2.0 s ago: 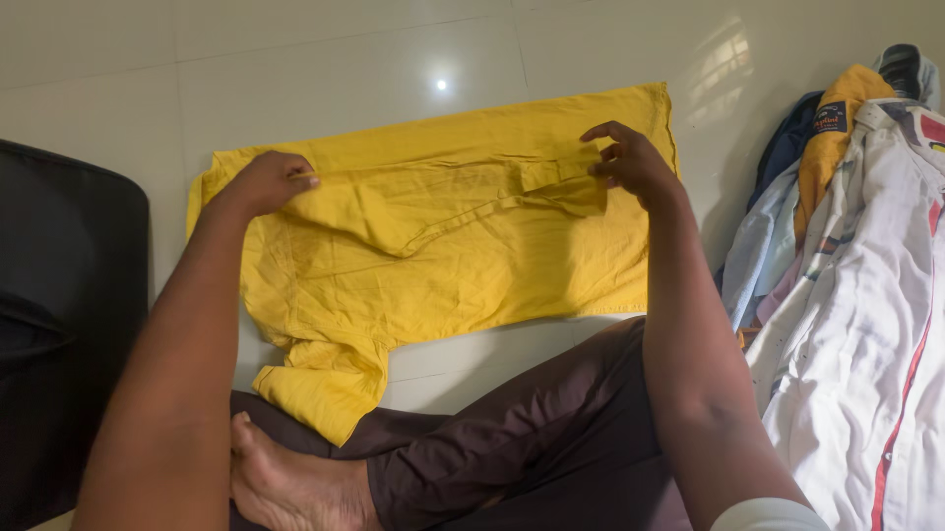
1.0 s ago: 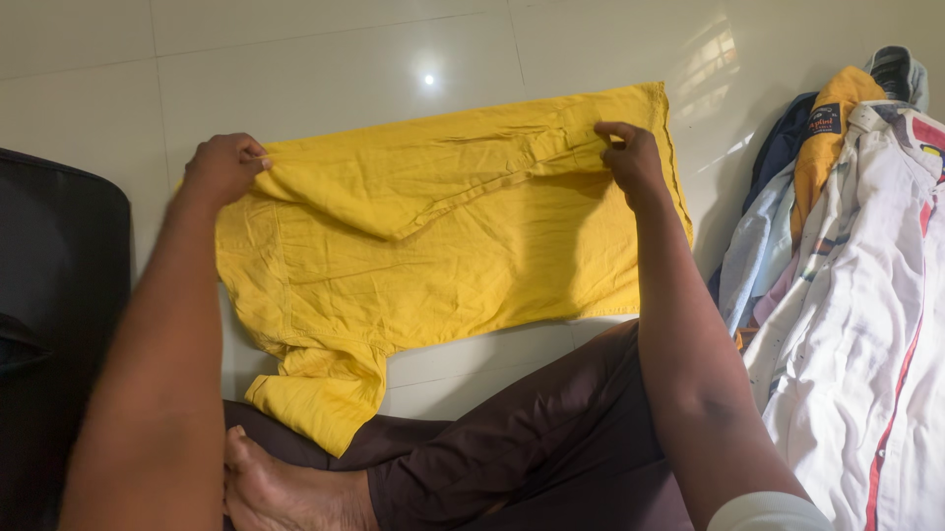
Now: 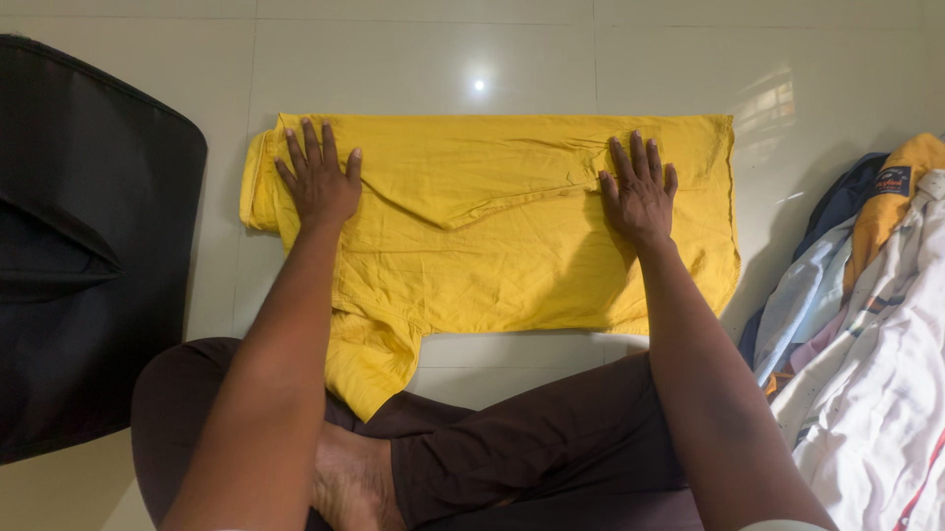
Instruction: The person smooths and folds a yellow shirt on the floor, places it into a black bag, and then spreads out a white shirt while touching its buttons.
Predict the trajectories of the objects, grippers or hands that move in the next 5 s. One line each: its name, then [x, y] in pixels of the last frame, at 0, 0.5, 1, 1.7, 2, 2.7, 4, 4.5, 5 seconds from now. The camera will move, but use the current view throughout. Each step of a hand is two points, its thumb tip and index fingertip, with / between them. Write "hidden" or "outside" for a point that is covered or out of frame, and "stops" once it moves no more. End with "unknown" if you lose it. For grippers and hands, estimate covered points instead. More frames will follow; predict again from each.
yellow shirt: [484, 232] [476, 227] [466, 227] [473, 221] [470, 219] [477, 215] [500, 235] [505, 227] [503, 226]
left hand: [359, 150]/[323, 119] [412, 156]/[380, 115] [382, 161]/[348, 120] [388, 151]/[354, 112] [383, 151]/[350, 112] [381, 154]/[349, 112] [351, 285]/[300, 238] [348, 285]/[353, 280] [319, 291]/[343, 281]
right hand: [603, 174]/[615, 139] [600, 173]/[612, 136] [543, 152]/[561, 114] [620, 137]/[650, 101] [617, 135]/[646, 99] [591, 155]/[608, 115] [634, 283]/[633, 270] [691, 298]/[682, 290] [690, 308]/[677, 299]

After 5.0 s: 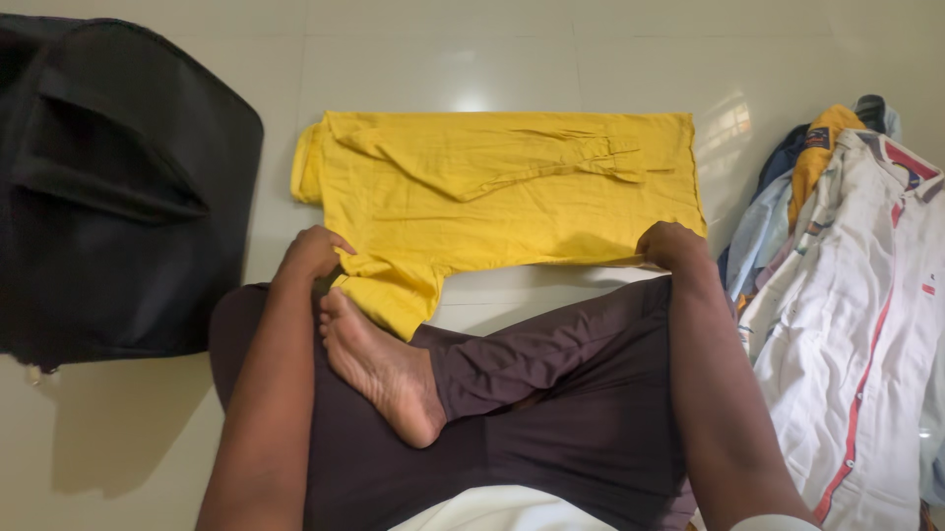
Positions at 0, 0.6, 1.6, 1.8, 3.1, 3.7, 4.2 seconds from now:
yellow shirt: [490, 195] [474, 192] [475, 190] [477, 191] [479, 189] [465, 190] [462, 191]
left hand: [330, 257]/[351, 249] [335, 206]/[344, 195] [345, 190]/[350, 185] [352, 188]/[359, 186] [343, 188]/[338, 206] [326, 189]/[323, 209] [333, 193]/[328, 200]
right hand: [648, 259]/[638, 254] [656, 211]/[662, 206] [415, 334]/[414, 309] [425, 279]/[415, 267] [664, 102]/[689, 80] [649, 195]/[663, 181] [647, 189]/[659, 189]

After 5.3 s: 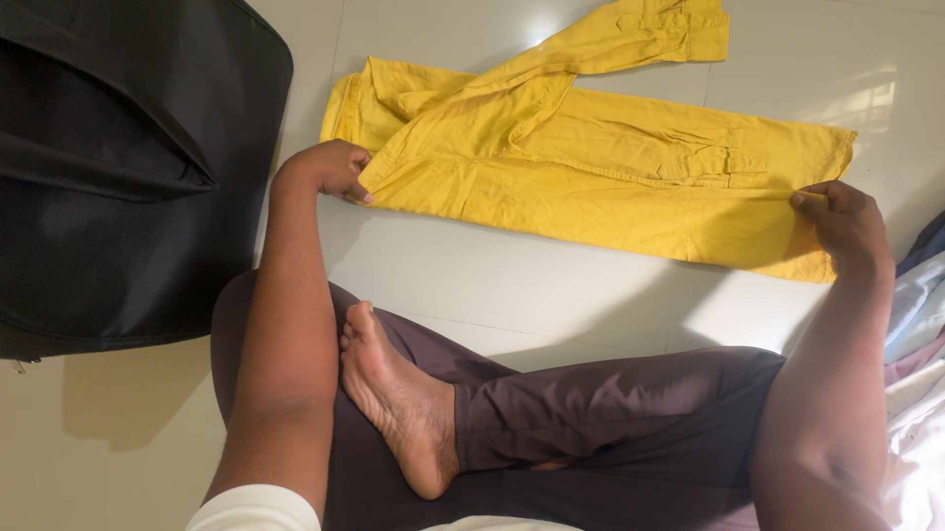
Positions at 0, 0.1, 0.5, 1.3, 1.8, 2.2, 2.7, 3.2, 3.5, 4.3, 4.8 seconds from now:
yellow shirt: [579, 165] [577, 168] [578, 169] [536, 168] [529, 161] [532, 158] [532, 157] [533, 163] stops
left hand: [367, 203]/[360, 182] [360, 203]/[365, 170] [389, 174]/[380, 154] [405, 142]/[395, 139] [463, 171]/[458, 135] [469, 175]/[459, 125] [467, 178]/[455, 127] [464, 181]/[455, 129] [454, 183]/[445, 132] [453, 175]/[446, 124] [456, 175]/[447, 125]
right hand: [794, 201]/[799, 200] [792, 204]/[796, 200] [793, 199]/[799, 198] [763, 197]/[768, 194] [574, 190]/[581, 152] [706, 165]/[726, 129] [780, 149]/[822, 133] [697, 164]/[725, 133] [806, 154]/[773, 172] [913, 147]/[890, 138] [852, 154]/[868, 137]

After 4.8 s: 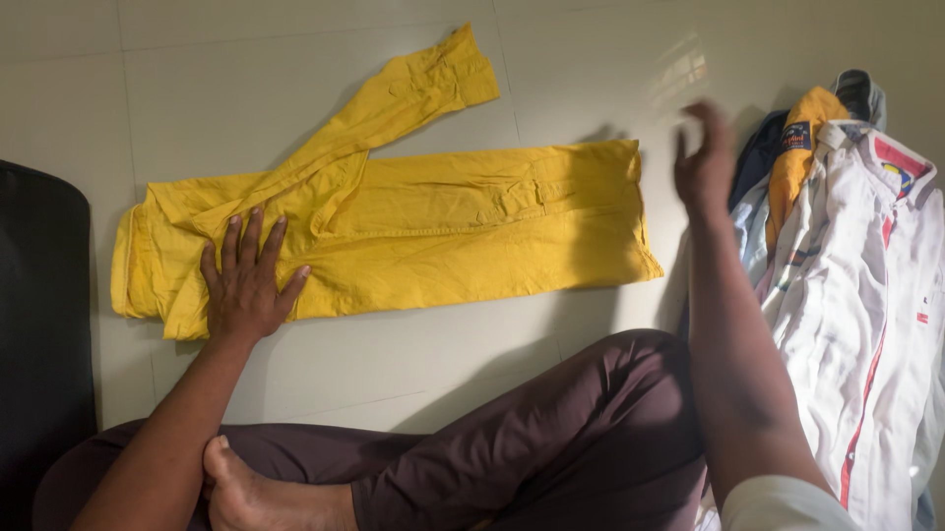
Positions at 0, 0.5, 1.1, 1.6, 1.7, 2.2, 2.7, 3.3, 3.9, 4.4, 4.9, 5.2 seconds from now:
yellow shirt: [387, 232] [388, 232] [384, 230] [394, 229] [399, 231] [422, 251] [425, 259] [406, 245] [434, 270] [430, 285] [409, 256] [392, 257]
left hand: [307, 271]/[279, 220] [316, 271]/[288, 221] [315, 271]/[287, 220] [320, 268]/[290, 217] [321, 270]/[292, 219] [298, 272]/[246, 225] [272, 248]/[237, 225] [411, 123]/[395, 104] [270, 331]/[256, 298] [248, 293]/[249, 263] [238, 269]/[230, 262] [256, 261]/[249, 256]
right hand: [679, 137]/[686, 119] [579, 174]/[582, 136] [531, 182]/[536, 144] [532, 188]/[547, 146] [525, 195]/[536, 153] [540, 229]/[552, 199] [455, 286]/[460, 268] [448, 236]/[455, 221] [426, 362]/[417, 335] [412, 484]/[404, 496] [605, 179]/[618, 146] [598, 196]/[586, 151]

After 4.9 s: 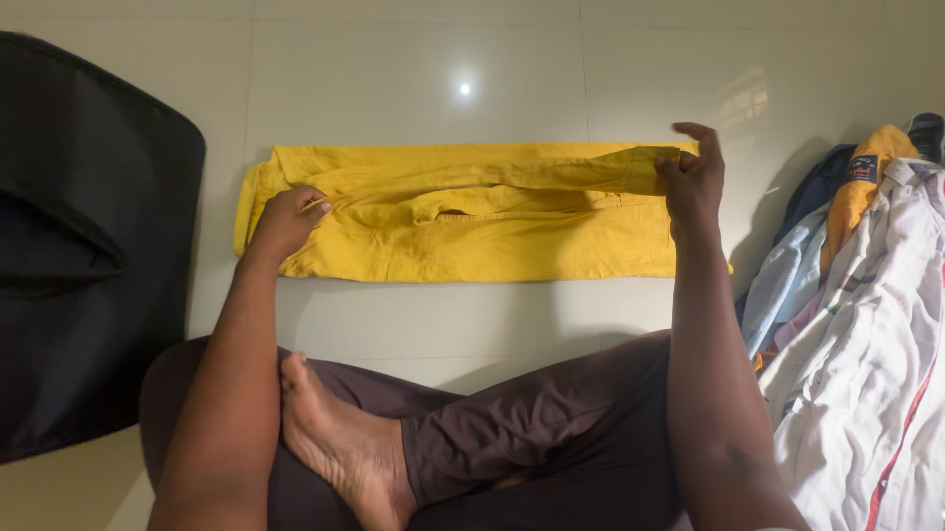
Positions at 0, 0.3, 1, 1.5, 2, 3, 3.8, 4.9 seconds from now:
yellow shirt: [475, 212] [461, 210] [464, 206] [463, 200] [469, 203] [481, 205] [484, 200] [506, 214]
left hand: [328, 207]/[321, 201] [348, 198]/[341, 194] [351, 193]/[339, 189] [344, 192]/[334, 182] [340, 215]/[328, 206] [469, 160]/[450, 163] [501, 175]/[480, 127] [495, 191]/[467, 151]
right hand: [661, 163]/[677, 134] [652, 177]/[646, 138] [646, 110]/[621, 100] [667, 141]/[653, 135] [675, 158]/[657, 144] [651, 189]/[659, 157] [637, 170]/[644, 155] [548, 186]/[565, 150]

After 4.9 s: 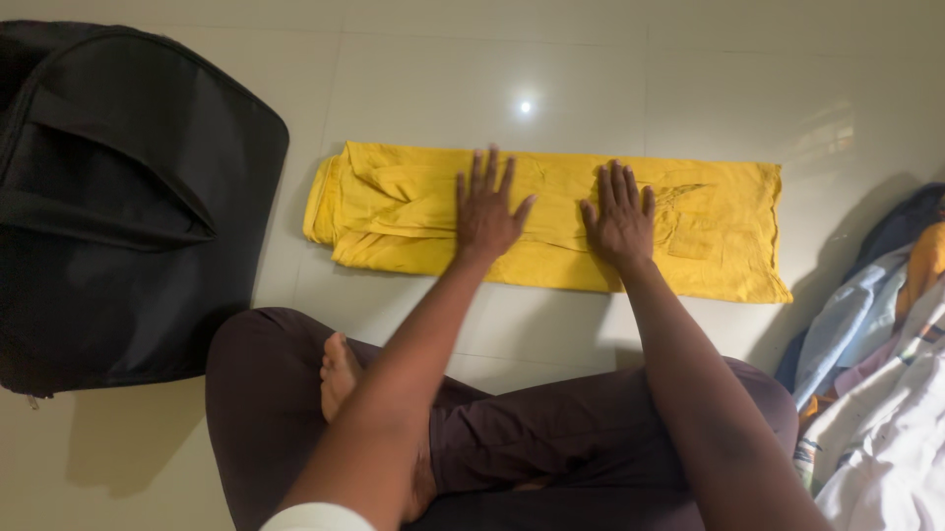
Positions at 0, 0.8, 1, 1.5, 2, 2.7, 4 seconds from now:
yellow shirt: [543, 220] [521, 208] [518, 209] [516, 214] [509, 210] [509, 218] [450, 215]
left hand: [534, 196]/[510, 154] [412, 175]/[373, 143] [411, 176]/[372, 144] [426, 172]/[389, 136] [493, 217]/[477, 173] [563, 237]/[545, 193] [496, 197]/[517, 200]
right hand: [589, 195]/[610, 161] [605, 187]/[634, 152] [656, 184]/[683, 153] [749, 184]/[773, 170] [709, 214]/[741, 223] [721, 199]/[737, 169] [577, 195]/[597, 161]

